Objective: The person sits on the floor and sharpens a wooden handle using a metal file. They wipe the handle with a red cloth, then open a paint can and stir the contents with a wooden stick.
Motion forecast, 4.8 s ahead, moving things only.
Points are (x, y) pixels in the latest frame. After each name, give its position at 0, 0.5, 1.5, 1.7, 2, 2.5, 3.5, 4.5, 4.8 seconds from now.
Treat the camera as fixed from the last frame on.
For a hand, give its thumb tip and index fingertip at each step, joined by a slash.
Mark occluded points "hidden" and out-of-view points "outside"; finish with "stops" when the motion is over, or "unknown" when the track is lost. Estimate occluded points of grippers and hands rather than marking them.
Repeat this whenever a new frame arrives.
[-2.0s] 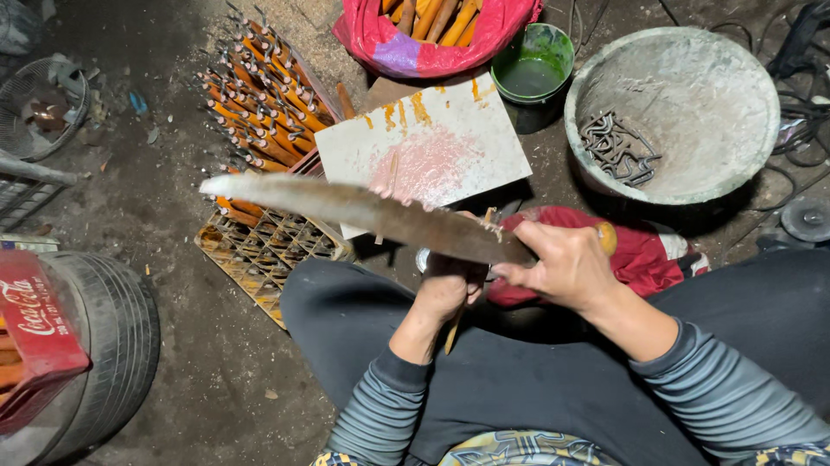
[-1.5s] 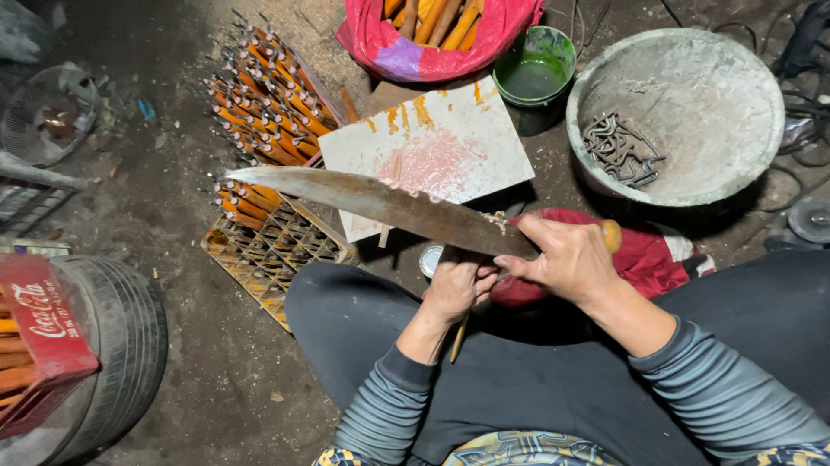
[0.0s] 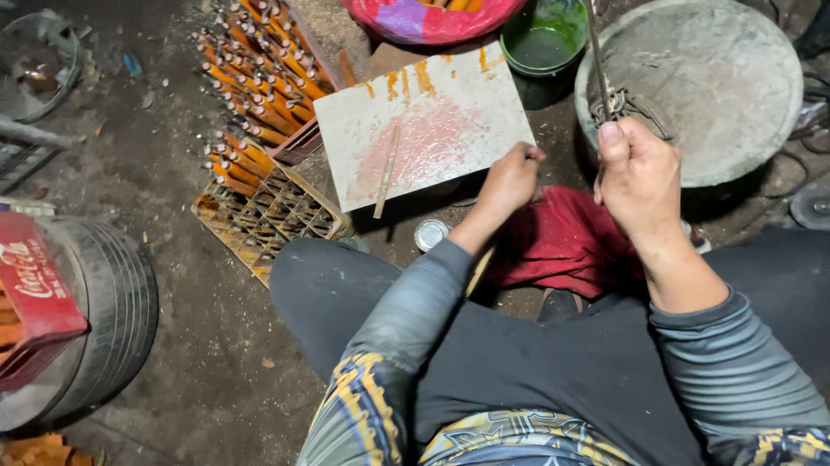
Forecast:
machete with wooden handle: (600, 71) (578, 64) (466, 116) (465, 151) (464, 145) (429, 155) (428, 99) (411, 150) (472, 44)
claw hammer with wooden handle: (485, 259) (513, 227) stops
thin flat wooden stick: (388, 171) (388, 171) (424, 148) (510, 118) (547, 94) (492, 103) (459, 109) (465, 91) (479, 97)
left hand: (530, 159)/(538, 156) (485, 181)/(485, 180) (413, 169)/(404, 168) (465, 178)/(468, 184) (470, 178)/(479, 188) (446, 189)/(457, 195) (430, 191)/(442, 200) (430, 182)/(444, 194) (435, 189)/(453, 189)
right hand: (607, 122)/(605, 160) (585, 130)/(588, 161) (504, 176)/(538, 163) (500, 189)/(534, 179) (500, 187)/(537, 171) (473, 178)/(503, 163) (470, 145)/(496, 129) (455, 179)/(482, 157) (491, 110)/(520, 112)

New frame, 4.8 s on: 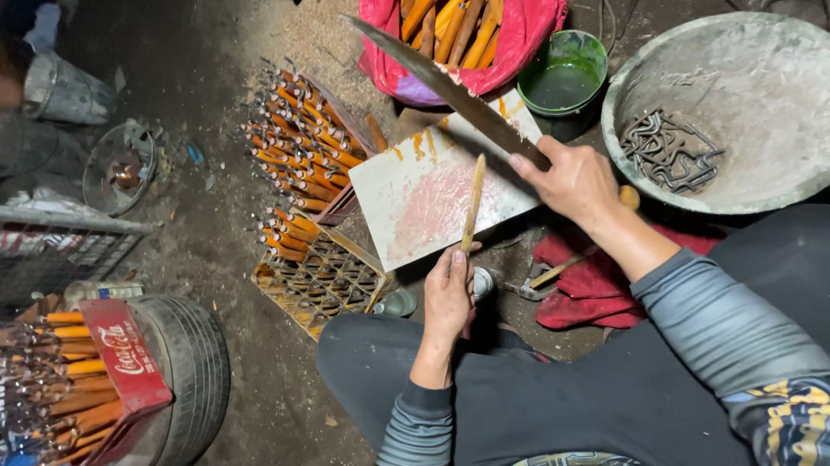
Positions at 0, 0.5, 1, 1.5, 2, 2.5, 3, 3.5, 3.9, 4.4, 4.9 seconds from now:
machete with wooden handle: (477, 114) (466, 134) (441, 229) (443, 184) (478, 134) (474, 146) (432, 213) (436, 198) (466, 136) (443, 190) (431, 221)
thin flat wooden stick: (471, 217) (476, 222) (465, 211) (466, 230) (461, 225) (471, 227) (455, 224) (453, 227) (465, 224) (463, 226) (462, 209)
left hand: (460, 252)/(478, 248) (460, 254)/(481, 252) (459, 248)/(470, 254) (457, 249)/(471, 259) (461, 250)/(468, 259) (466, 255)/(470, 261) (454, 252)/(456, 253) (454, 249)/(455, 252) (461, 256)/(459, 256) (459, 254)/(459, 255) (457, 251)/(453, 242)
right hand: (504, 171)/(534, 166) (496, 185)/(521, 170) (481, 251)/(511, 225) (490, 219)/(520, 199) (509, 185)/(541, 175) (498, 189)/(525, 174) (475, 239)/(503, 215) (481, 228)/(510, 209) (494, 184)/(521, 173) (480, 220)/(502, 197) (472, 246)/(499, 222)

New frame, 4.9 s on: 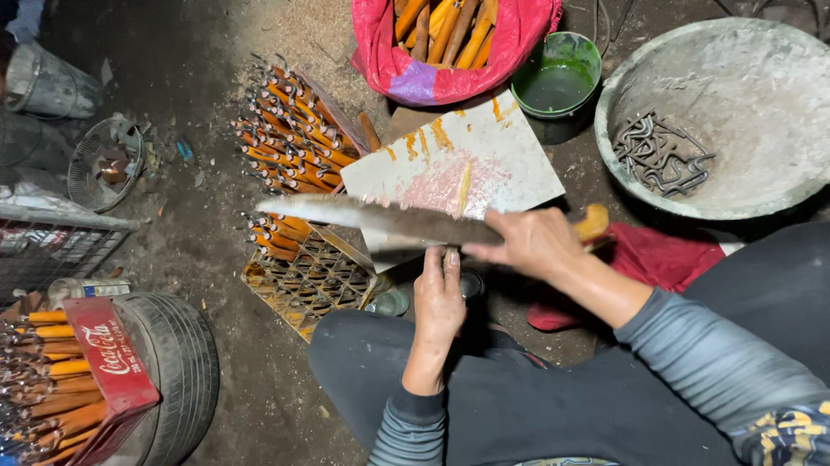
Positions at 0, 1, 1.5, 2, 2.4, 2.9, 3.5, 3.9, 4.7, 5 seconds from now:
machete with wooden handle: (428, 225) (459, 133) (445, 159) (419, 227) (448, 141) (475, 111) (465, 135) (418, 222) (463, 136) (437, 174)
thin flat wooden stick: (459, 214) (457, 230) (465, 235) (458, 220) (452, 229) (466, 226) (470, 229) (463, 215) (472, 231) (465, 234)
left hand: (453, 255)/(449, 246) (442, 256)/(463, 256) (449, 256)/(470, 268) (444, 255)/(463, 265) (440, 254)/(460, 265) (448, 256)/(468, 269) (458, 259)/(470, 268) (445, 253)/(470, 265) (451, 258)/(477, 276) (448, 255)/(470, 272)
right hand: (469, 251)/(496, 227) (493, 183)/(520, 175) (488, 203)/(512, 187) (468, 255)/(496, 228) (488, 190)/(517, 179) (504, 168)/(527, 158) (497, 183)/(518, 168) (473, 249)/(505, 225) (503, 186)/(528, 173) (493, 218)/(522, 200)

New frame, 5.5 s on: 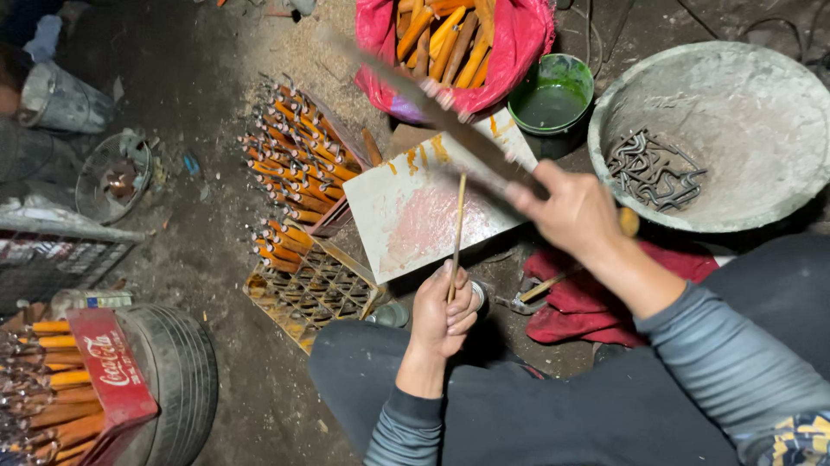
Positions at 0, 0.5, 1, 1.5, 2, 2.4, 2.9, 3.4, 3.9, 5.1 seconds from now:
machete with wooden handle: (473, 140) (470, 145) (426, 239) (550, 144) (626, 233) (603, 229) stops
thin flat wooden stick: (458, 239) (465, 241) (473, 233) (466, 228) (445, 210) (441, 234) (497, 297) (510, 264) (506, 247) (481, 288)
blue and black epoxy can: (479, 298) (479, 298) (479, 298) (479, 298) (479, 298) (479, 298) (479, 298) (479, 298) (472, 302) (452, 305)
left hand: (447, 261)/(459, 284) (457, 266)/(458, 290) (464, 264)/(468, 289) (440, 249)/(471, 252) (458, 234)/(458, 203) (447, 231)/(448, 213) (476, 255)/(492, 265) (453, 275)/(449, 271) (472, 312)/(465, 281) (444, 339)/(416, 323)
right hand: (506, 192)/(538, 188) (498, 193)/(520, 182) (485, 276)/(522, 254) (572, 190)/(599, 197) (636, 275)/(663, 290) (602, 267)/(626, 262) (496, 300)/(504, 303) (517, 282)/(520, 279) (510, 255)/(515, 250) (478, 298)/(484, 281)

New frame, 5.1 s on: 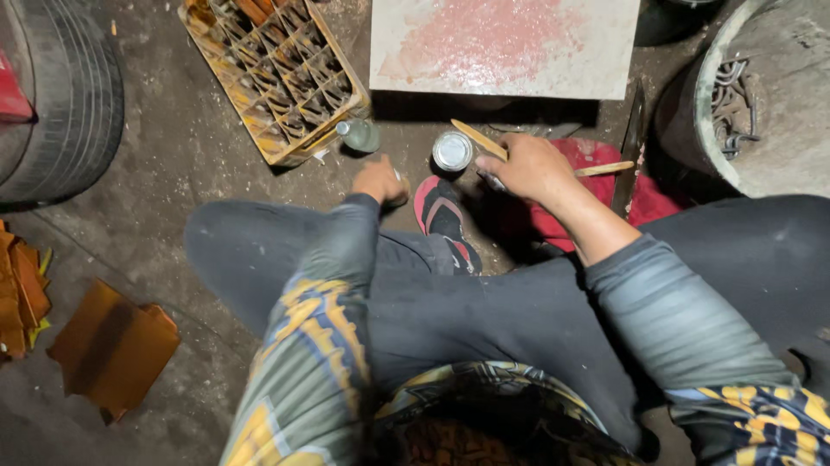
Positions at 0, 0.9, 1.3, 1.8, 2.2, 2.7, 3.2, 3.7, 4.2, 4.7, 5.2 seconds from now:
thin flat wooden stick: (493, 148) (464, 156) (501, 138) (532, 139) (527, 144) (527, 140) (523, 140) (530, 141) (530, 142) (529, 122) (477, 131)
blue and black epoxy can: (451, 153) (444, 154) (478, 164) (494, 132) (490, 143) (487, 137) (483, 123) (491, 139) (490, 138) (491, 141) (448, 159)
small can with silver lid: (393, 185) (404, 167) (409, 158) (436, 142) (441, 144) (442, 143) (441, 143) (441, 140) (440, 141) (442, 142) (433, 137)
left hand: (410, 187)/(384, 158) (435, 178)/(404, 149) (429, 163)/(400, 139) (454, 175)/(440, 123) (456, 173)/(445, 119) (457, 171)/(447, 119) (460, 172)/(442, 114) (457, 166)/(444, 118) (456, 165)/(444, 121) (458, 165)/(444, 122) (443, 175)/(436, 103)
right hand: (487, 157)/(498, 142) (462, 180)/(454, 128) (478, 152)/(500, 133) (527, 116)/(511, 137) (514, 121)/(508, 139) (514, 119)/(508, 140) (514, 108)/(502, 131) (520, 114)/(517, 136) (517, 111)/(511, 136) (516, 113)/(516, 135) (460, 144)/(487, 119)

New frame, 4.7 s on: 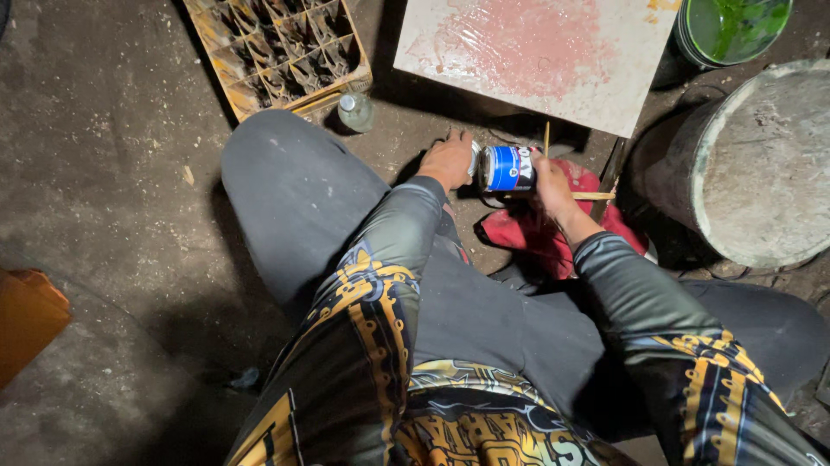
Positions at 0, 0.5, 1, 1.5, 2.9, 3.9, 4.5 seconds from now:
thin flat wooden stick: (545, 162) (511, 160) (470, 142) (465, 170) (584, 201) (547, 219) (671, 240)
blue and black epoxy can: (508, 170) (481, 181) (415, 217) hidden hidden hidden hidden
small can with silver lid: (471, 159) (470, 151) (436, 165) (441, 158) (482, 158) (548, 196) (686, 231)
left hand: (467, 182)/(465, 135) (454, 189)/(468, 115) (446, 193)/(424, 138) (457, 191)/(424, 122) (489, 194)/(474, 125) (573, 241)/(595, 168) (742, 242)/(794, 190)
right hand: (537, 150)/(526, 170) (493, 168)/(521, 151) (458, 152)/(468, 138) (451, 191)/(468, 154) (606, 160)/(555, 177) (568, 171)/(524, 169) (729, 185)/(682, 187)

